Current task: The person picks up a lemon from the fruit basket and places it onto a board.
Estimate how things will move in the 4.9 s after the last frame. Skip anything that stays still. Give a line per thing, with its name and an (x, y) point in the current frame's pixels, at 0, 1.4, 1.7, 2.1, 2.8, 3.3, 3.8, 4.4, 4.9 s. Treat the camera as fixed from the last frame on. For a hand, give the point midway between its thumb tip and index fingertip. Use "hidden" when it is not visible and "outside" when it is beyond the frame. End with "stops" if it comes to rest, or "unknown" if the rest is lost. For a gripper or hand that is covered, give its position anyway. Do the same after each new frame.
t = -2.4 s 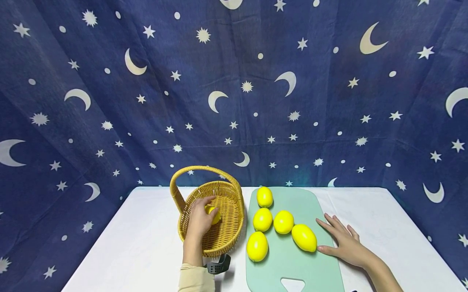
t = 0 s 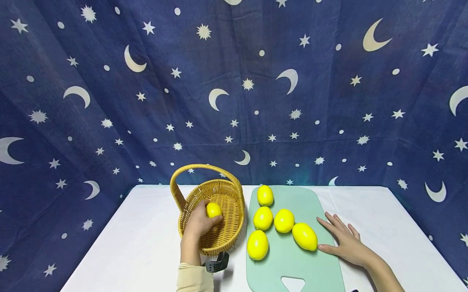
yellow lemon: (213, 211) (218, 212) (220, 213) (221, 213) (225, 213) (231, 214) (234, 216) (238, 218) (240, 219)
left hand: (216, 210) (221, 212) (224, 212) (226, 213) (230, 213) (237, 214) (239, 216) (244, 220) (247, 221)

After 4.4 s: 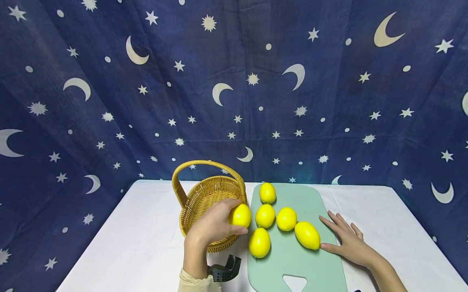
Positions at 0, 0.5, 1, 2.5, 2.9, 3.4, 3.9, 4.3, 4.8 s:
yellow lemon: (241, 216) (244, 217) (249, 220) (257, 231) (260, 230) (258, 234) (260, 237) stops
yellow lemon: (260, 243) (260, 243) (260, 243) (260, 243) (265, 245) (270, 245) (277, 249) stops
left hand: (247, 218) (250, 220) (255, 220) (261, 233) (264, 232) (263, 238) (265, 242) (264, 243) (265, 247)

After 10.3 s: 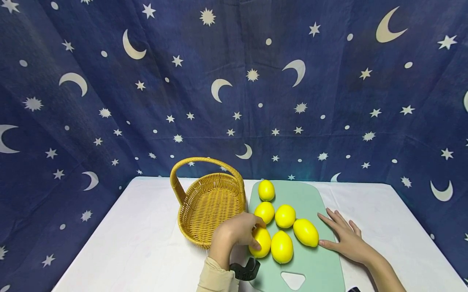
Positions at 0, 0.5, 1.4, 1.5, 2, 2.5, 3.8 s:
left hand: (264, 241) (265, 242) (264, 239) (265, 239) (264, 238) (263, 228) (269, 244)

